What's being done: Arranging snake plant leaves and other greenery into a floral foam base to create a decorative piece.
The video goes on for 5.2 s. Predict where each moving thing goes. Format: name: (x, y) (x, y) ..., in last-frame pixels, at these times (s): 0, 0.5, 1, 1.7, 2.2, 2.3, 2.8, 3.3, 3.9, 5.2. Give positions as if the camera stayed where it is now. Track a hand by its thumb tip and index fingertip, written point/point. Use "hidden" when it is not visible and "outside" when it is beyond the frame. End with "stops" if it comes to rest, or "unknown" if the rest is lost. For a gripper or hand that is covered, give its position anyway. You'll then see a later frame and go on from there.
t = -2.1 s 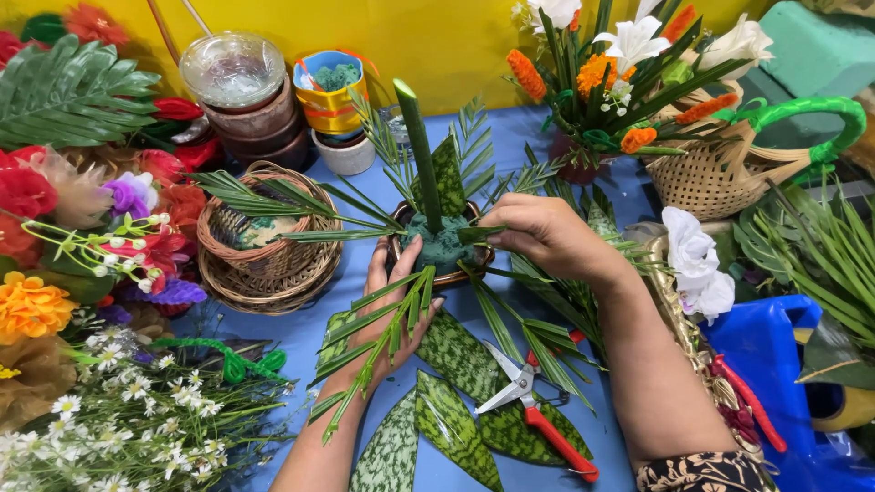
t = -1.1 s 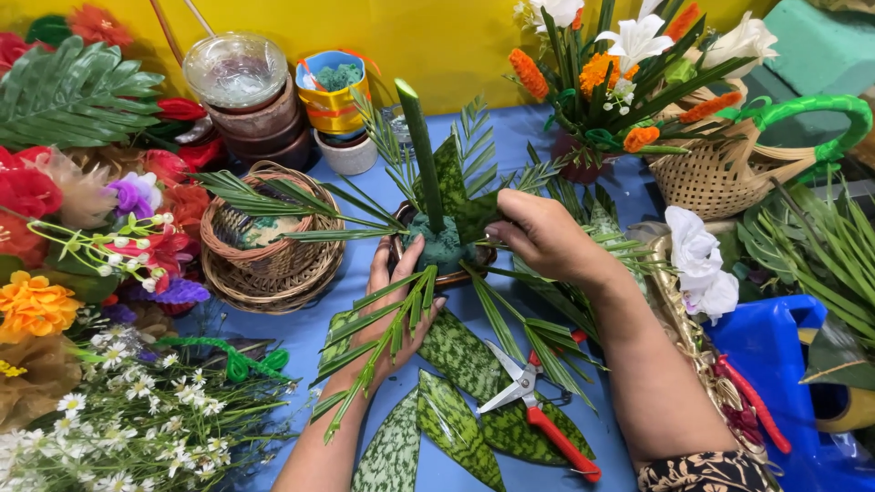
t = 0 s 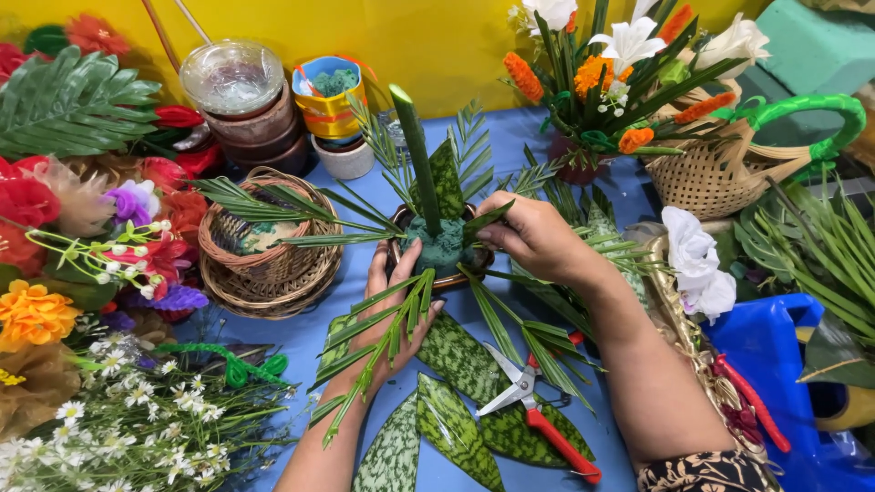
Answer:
short mottled snake plant leaf: (485, 220) (485, 225) (482, 229) (482, 237) (479, 243) (479, 244) (471, 250) (469, 251) (469, 255) (476, 256)
left hand: (440, 301)/(420, 242) (438, 297)/(416, 237) (440, 303)/(419, 244) (440, 298)/(417, 236) (438, 298)/(415, 236) (436, 296)/(416, 234) (438, 296)/(417, 235) (437, 297)/(417, 237) (439, 298)/(417, 238) (417, 309)/(410, 233)
right hand: (482, 225)/(476, 220) (482, 226)/(471, 221) (478, 229)/(466, 227) (473, 236)/(461, 233) (470, 242)/(462, 240) (468, 243)/(459, 241) (465, 245)/(460, 246) (465, 246)/(459, 244) (467, 244)/(461, 250) (502, 222)/(485, 217)

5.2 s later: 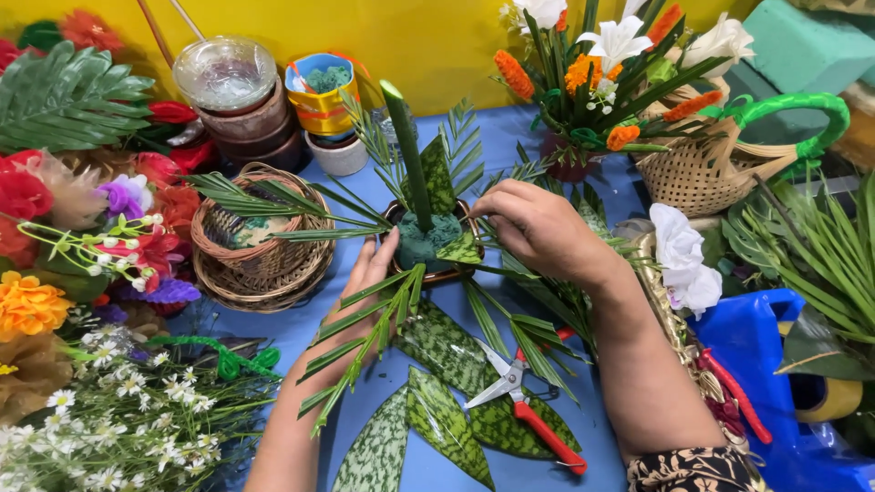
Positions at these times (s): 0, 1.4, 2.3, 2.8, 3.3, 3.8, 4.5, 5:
pointed mottled snake plant leaf: hidden (327, 265) (309, 246) (323, 244) (314, 228) (336, 234) (364, 230) (370, 232)
left hand: (406, 303)/(400, 228) (330, 283)/(331, 228) (311, 248)/(286, 222) (313, 233)/(308, 207) (307, 214)/(298, 179) (322, 223)/(302, 187) (355, 243)/(337, 189) (366, 248)/(350, 200)
right hand: (490, 217)/(473, 213) (517, 205)/(507, 201) (534, 213)/(519, 204) (551, 216)/(534, 204) (551, 212)/(537, 201) (540, 216)/(527, 206) (541, 222)/(531, 209) (533, 226)/(526, 215)

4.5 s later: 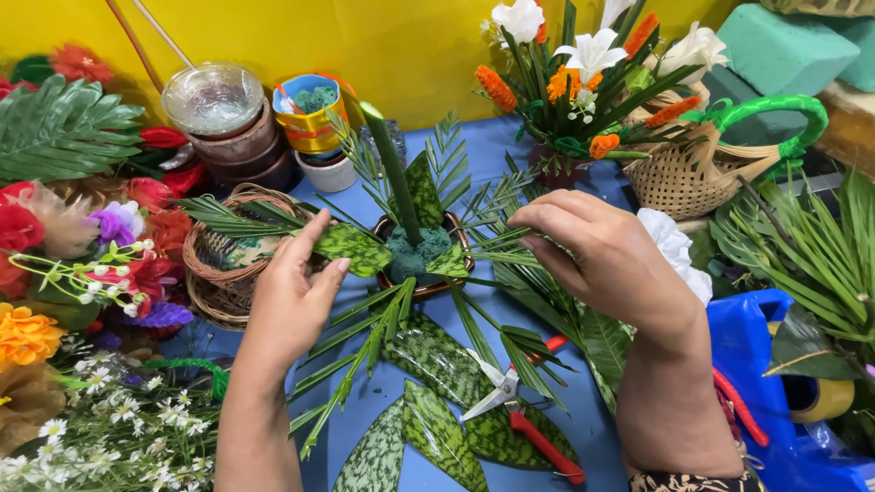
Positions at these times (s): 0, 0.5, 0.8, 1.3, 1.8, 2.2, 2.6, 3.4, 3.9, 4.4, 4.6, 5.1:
pointed mottled snake plant leaf: (350, 249) (357, 251) (358, 250) (364, 251) (364, 255) (365, 255) (366, 255) (368, 255) stops
left hand: (342, 262)/(324, 209) (354, 266)/(337, 220) (356, 264)/(339, 222) (347, 264)/(355, 221) (348, 268)/(357, 252) (353, 268)/(357, 255) (355, 268)/(358, 256) (357, 263)/(359, 254) (361, 265)/(362, 256) (363, 263)/(369, 252) stops
right hand: (522, 236)/(511, 224) (514, 240)/(507, 229) (517, 245)/(506, 230) (507, 250)/(499, 233) (504, 252)/(497, 234) (506, 251)/(497, 234) (504, 252)/(495, 235) (508, 250)/(499, 231) (500, 252)/(492, 236) (471, 250)/(459, 242) (482, 240)/(455, 241) (468, 235)/(437, 235)

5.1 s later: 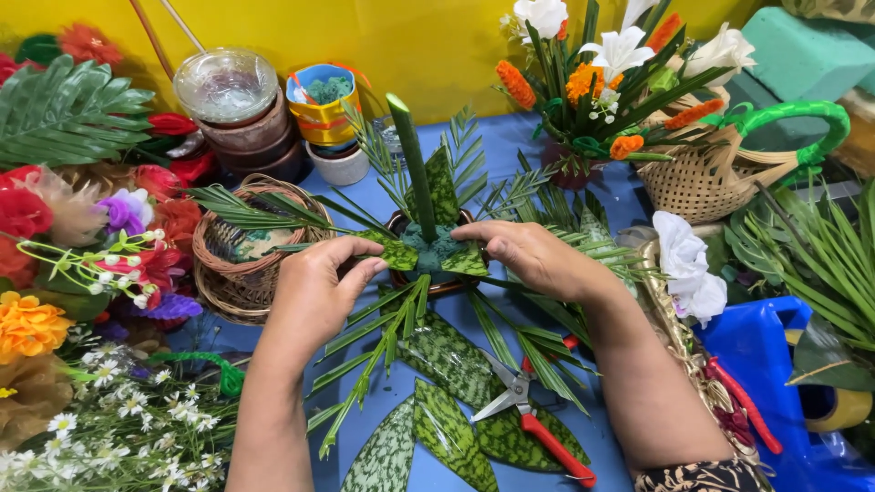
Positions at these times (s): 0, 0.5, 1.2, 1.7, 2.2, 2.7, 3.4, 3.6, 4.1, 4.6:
left hand: (376, 259)/(383, 246) (379, 259)/(386, 246) (387, 259)/(392, 245) (388, 265)/(371, 212) (378, 254)/(380, 226) (379, 263)/(380, 244) (383, 262)/(383, 246) (381, 264)/(382, 244) (382, 264)/(382, 242) (385, 269)/(387, 248)
right hand: (491, 233)/(454, 232) (486, 239)/(454, 231) (482, 242)/(452, 231) (482, 238)/(454, 229) (482, 240)/(454, 230) (481, 241)/(456, 230) (474, 248)/(453, 230) (475, 250)/(457, 225) (473, 223)/(470, 191) (445, 195)/(449, 169)

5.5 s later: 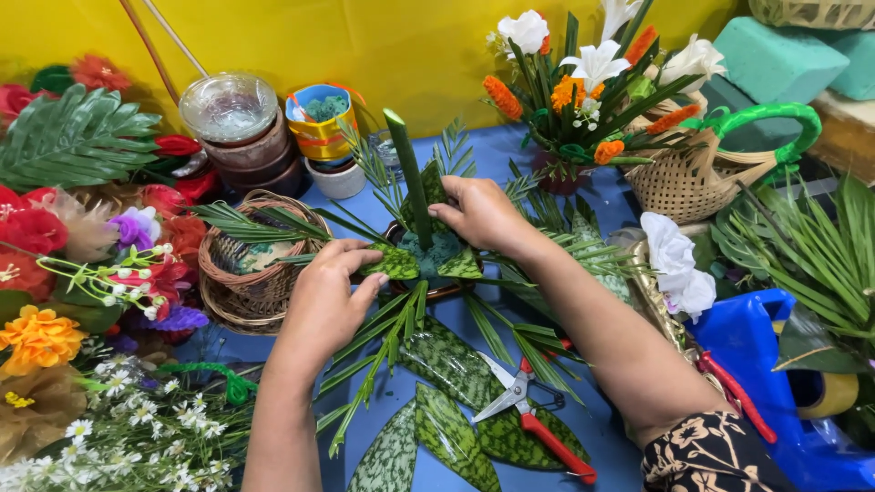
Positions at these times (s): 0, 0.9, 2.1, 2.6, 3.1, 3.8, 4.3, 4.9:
red-handled pruning shears: (522, 403) (522, 403) (522, 403) (522, 403) (522, 403) (523, 402) (532, 388) (588, 388)
pale variegated snake plant leaf: (387, 455) (387, 455) (387, 455) (387, 455) (387, 455) (349, 491) (353, 482) (362, 457)
right hand: (434, 212)/(452, 209) (432, 215)/(450, 212) outside unknown

